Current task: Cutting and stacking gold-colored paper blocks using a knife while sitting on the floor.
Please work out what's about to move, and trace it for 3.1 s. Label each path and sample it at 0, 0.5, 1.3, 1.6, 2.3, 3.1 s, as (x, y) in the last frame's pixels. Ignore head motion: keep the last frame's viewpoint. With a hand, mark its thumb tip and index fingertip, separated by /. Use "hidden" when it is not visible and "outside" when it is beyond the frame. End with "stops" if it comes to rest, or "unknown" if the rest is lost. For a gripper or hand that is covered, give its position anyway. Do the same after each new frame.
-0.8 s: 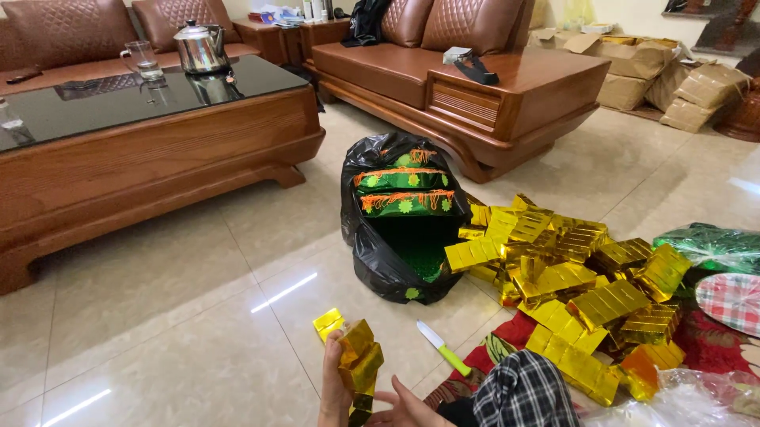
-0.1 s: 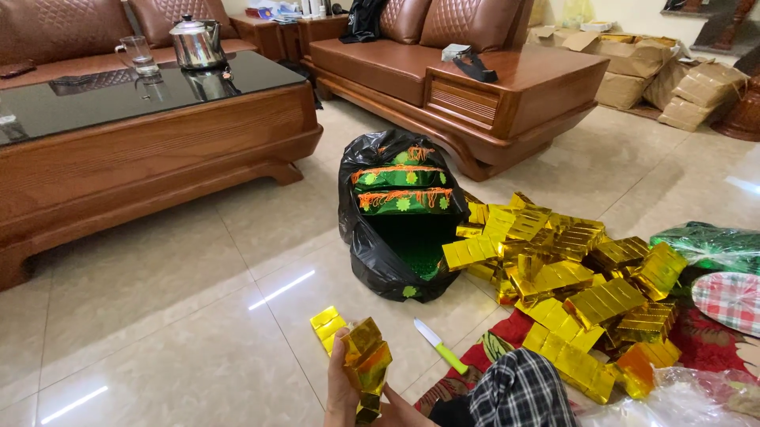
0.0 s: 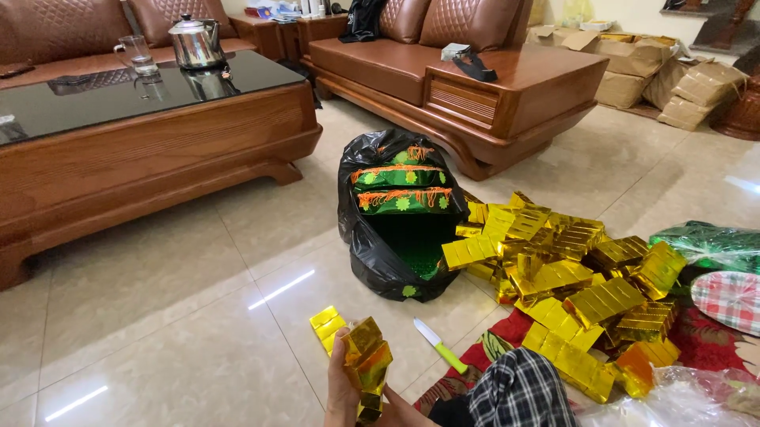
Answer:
gold paper block strip: (367, 365) (365, 365) (367, 352) (383, 368) (386, 380) (378, 387)
left hand: (339, 337)/(348, 333) (336, 339)/(345, 337) (327, 337)/(343, 324) (350, 354)/(344, 362) (358, 396)/(343, 395) (341, 382)/(335, 381)
right hand: (378, 375)/(344, 392) (380, 375)/(348, 390) (403, 358)/(391, 365) (417, 354)/(415, 359) (407, 366)/(409, 354) (392, 358)/(389, 349)

